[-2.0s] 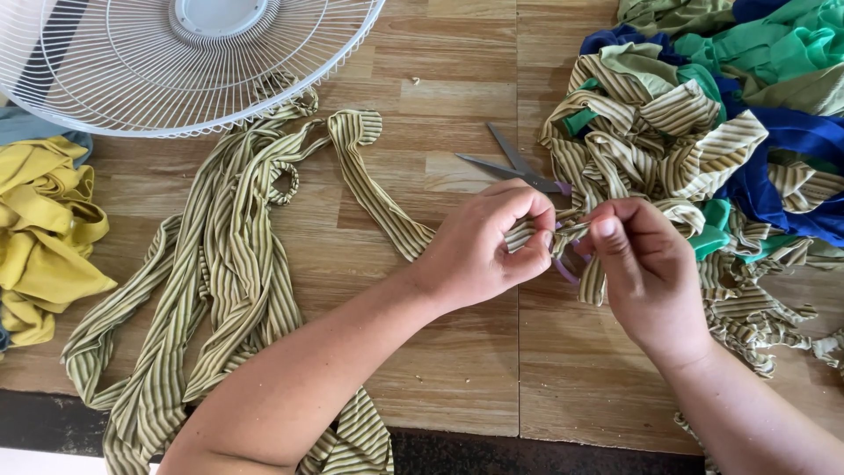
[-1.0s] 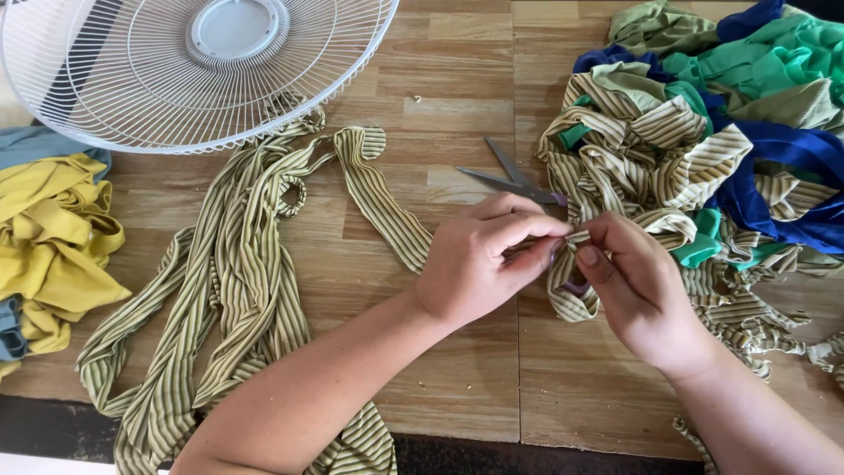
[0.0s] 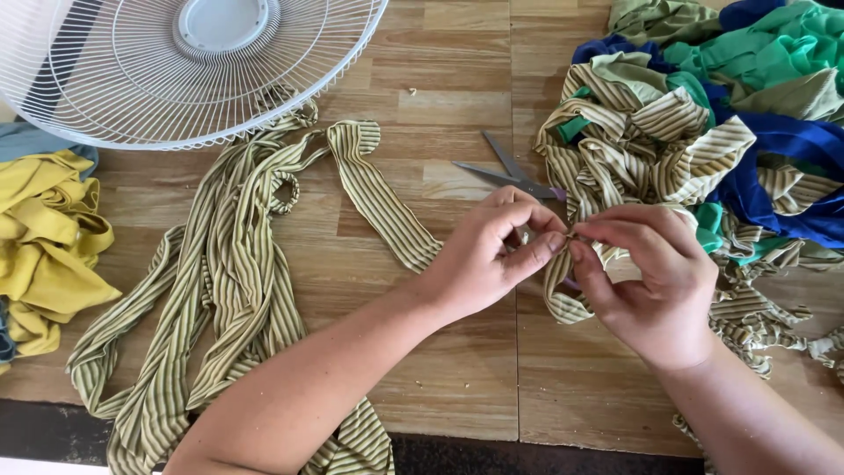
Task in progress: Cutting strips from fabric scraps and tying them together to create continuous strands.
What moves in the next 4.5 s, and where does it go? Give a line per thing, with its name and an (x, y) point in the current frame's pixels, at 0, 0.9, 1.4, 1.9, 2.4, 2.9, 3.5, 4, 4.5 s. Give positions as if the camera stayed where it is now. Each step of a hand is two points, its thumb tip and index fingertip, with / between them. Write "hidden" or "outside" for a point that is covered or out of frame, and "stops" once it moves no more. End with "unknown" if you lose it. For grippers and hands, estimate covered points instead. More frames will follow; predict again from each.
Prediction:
purple-handled scissors: (538, 190) (538, 190) (538, 190) (538, 190) (538, 190) (538, 190) (540, 196) (615, 121) (577, 154)
wide olive striped fabric strip: (406, 237) (404, 233) (402, 232) (402, 232) (405, 236) (400, 232) (443, 256) (438, 248) (402, 240)
narrow olive striped fabric strip: (566, 305) (574, 297) (572, 294) (604, 249) (565, 350) stops
left hand: (558, 251)/(561, 239) (564, 243)/(552, 227) (535, 207)/(536, 214) (515, 178)/(530, 165) (535, 246)/(541, 168) (521, 190)/(518, 191) (470, 138)/(477, 137) (444, 143)/(448, 142) (517, 191)/(538, 167)
right hand: (578, 250)/(584, 229) (589, 234)/(588, 232) (604, 224)/(598, 227) (526, 353)/(528, 355) (581, 233)/(563, 225) (588, 250)/(599, 250) (591, 253)/(595, 224) (630, 225)/(617, 213) (611, 223)/(567, 198)

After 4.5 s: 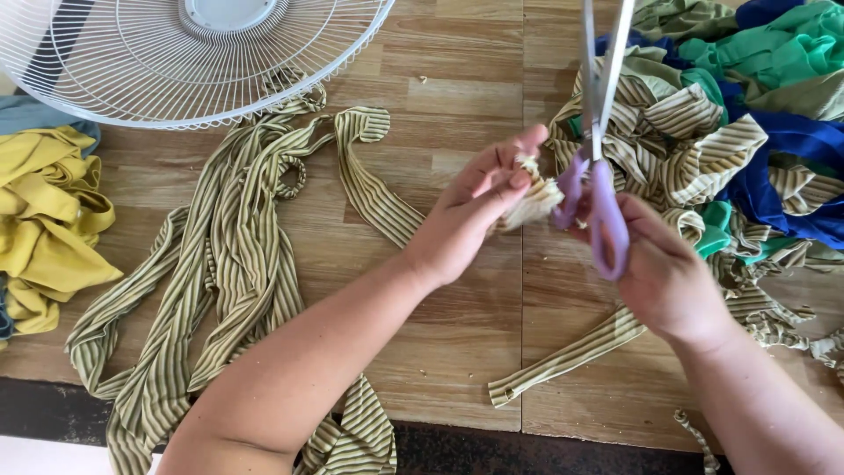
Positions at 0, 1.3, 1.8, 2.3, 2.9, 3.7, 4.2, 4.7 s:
purple-handled scissors: (595, 142) (529, 213) (534, 214) (515, 220) (502, 228) (497, 233) (502, 231) (511, 225)
wide olive striped fabric strip: (406, 230) (426, 267) (420, 270) (415, 272) (454, 265) (444, 273) (445, 271) (415, 272)
left hand: (526, 181)/(548, 158) (457, 103)/(468, 114) (447, 100)/(454, 105) (435, 94)/(442, 108) (415, 121)/(437, 117) (399, 109)/(417, 115) (412, 107)/(430, 122) (436, 91)/(452, 103)
right hand: (620, 217)/(576, 191) (549, 295)/(535, 269) (543, 283)/(548, 267) (527, 301)/(526, 280) (495, 305)/(512, 283) (492, 297)/(511, 286) (496, 290)/(516, 285) (519, 298)/(524, 280)

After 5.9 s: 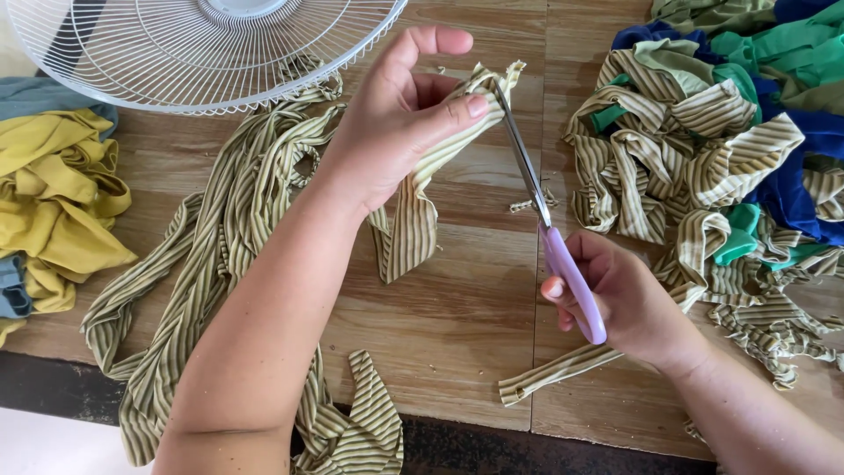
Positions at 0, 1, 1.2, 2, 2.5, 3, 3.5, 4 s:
purple-handled scissors: (545, 220) (537, 233) (535, 237) (663, 155) (665, 153) (709, 151) (686, 158) (743, 156)
wide olive striped fabric strip: (406, 251) (395, 256) (394, 260) (442, 289) (403, 248) (401, 241) (409, 246) (416, 247)
left hand: (483, 113)/(469, 44) (463, 165)/(472, 40) (456, 176)/(469, 40) (567, 217)/(550, 129) (565, 218)/(577, 162) (566, 220)/(565, 150) (589, 236)/(602, 203) (589, 243)/(594, 211)
right hand: (547, 295)/(552, 280) (551, 306)/(555, 288) (552, 312)/(557, 291) (566, 246)/(597, 200) (582, 229)/(603, 206) (605, 227)/(636, 191) (594, 238)/(623, 202) (612, 224)/(640, 197)

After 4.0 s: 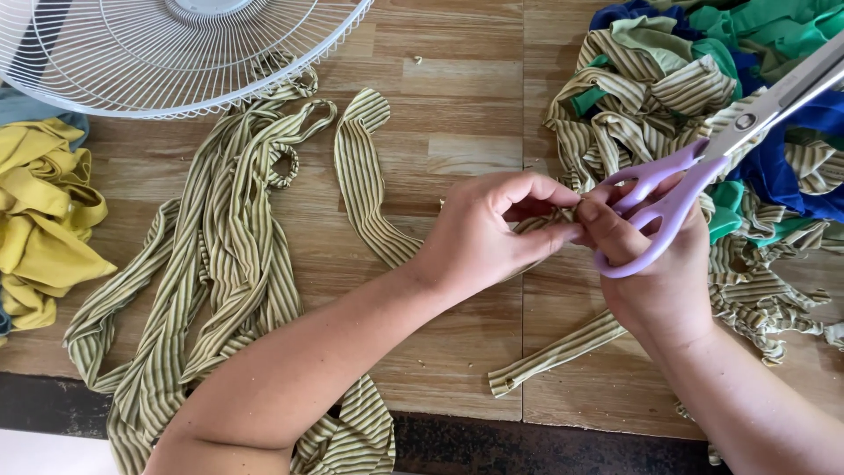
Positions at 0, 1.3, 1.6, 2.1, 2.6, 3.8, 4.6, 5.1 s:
purple-handled scissors: (723, 141) (566, 174) (562, 144) (536, 133) stops
wide olive striped fabric strip: (396, 248) (435, 262) (443, 258) (389, 229) (452, 261) (448, 261) (382, 229) (399, 234)
narrow olive striped fabric strip: (571, 347) (571, 347) (571, 347) (571, 347) (571, 347) (571, 347) (581, 274) (588, 279)
left hand: (571, 237)/(574, 204) (515, 147)/(520, 146) (498, 153)/(492, 112) (532, 194)/(520, 132) (540, 196)/(540, 175) (525, 165)/(525, 178) (535, 199)/(552, 189) (554, 201)/(564, 212)
right hand: (594, 215)/(621, 187) (576, 209)/(613, 205) (579, 194)/(632, 149) (534, 172)/(536, 168) (577, 153)/(569, 164) (532, 334)/(514, 316) (588, 220)/(585, 202) (576, 224)/(583, 204)

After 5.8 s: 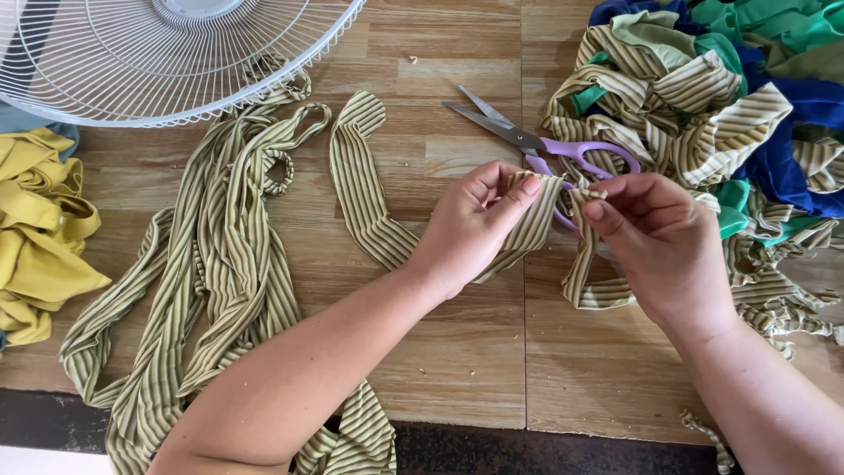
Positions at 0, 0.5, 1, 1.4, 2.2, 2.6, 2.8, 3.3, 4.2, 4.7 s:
left hand: (537, 187)/(533, 207) (554, 207)/(555, 221) (540, 193)/(545, 198) (546, 197)/(556, 202) (554, 208)/(561, 216) (559, 223)/(570, 209) (557, 219)/(565, 196) (560, 215)/(575, 196) (522, 185)/(517, 192) (530, 188)/(531, 186)
right hand: (591, 211)/(594, 196) (562, 229)/(569, 217) (588, 213)/(595, 198) (571, 215)/(566, 207) (566, 225)/(580, 177) (572, 212)/(582, 209) (573, 210)/(588, 209) (574, 214)/(581, 217) (586, 209)/(591, 198) (581, 221)/(583, 203)

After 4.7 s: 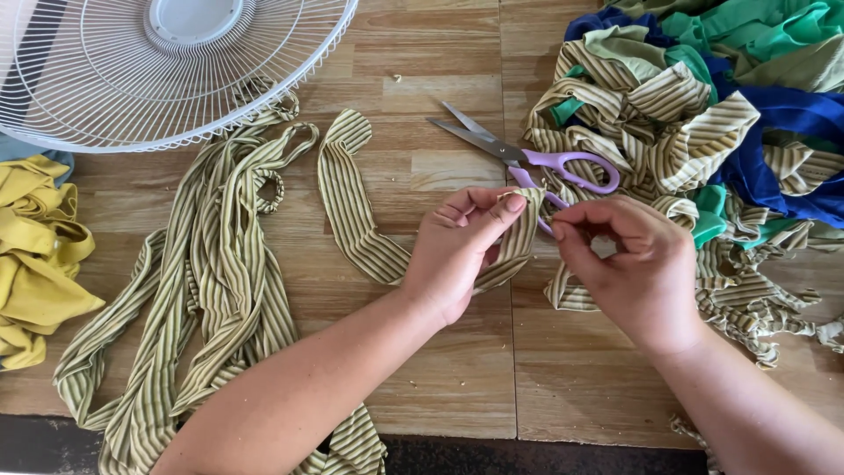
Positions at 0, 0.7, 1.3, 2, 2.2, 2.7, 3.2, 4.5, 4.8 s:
wide olive striped fabric strip: (382, 260) (387, 262) (389, 258) (387, 259) (385, 259) (448, 268) (414, 257) (369, 255) (375, 253)
narrow olive striped fabric strip: (566, 293) (560, 292) (551, 287) (557, 293) (585, 282) (563, 232) (538, 206) (568, 208) (620, 214)
left hand: (512, 204)/(515, 201) (543, 246)/(547, 239) (527, 221)/(539, 208) (542, 253)/(541, 247) (537, 259)/(543, 252) (458, 158)/(481, 137) (409, 123)/(428, 113) (522, 200)/(528, 192) (534, 216)/(548, 224)
right hand: (564, 234)/(565, 216) (570, 234)/(567, 219) (547, 240)/(554, 230) (572, 252)/(565, 243) (633, 184)/(635, 183) (648, 196)/(662, 174) (617, 246)/(645, 230) (598, 217)/(595, 205) (575, 226)/(570, 196)

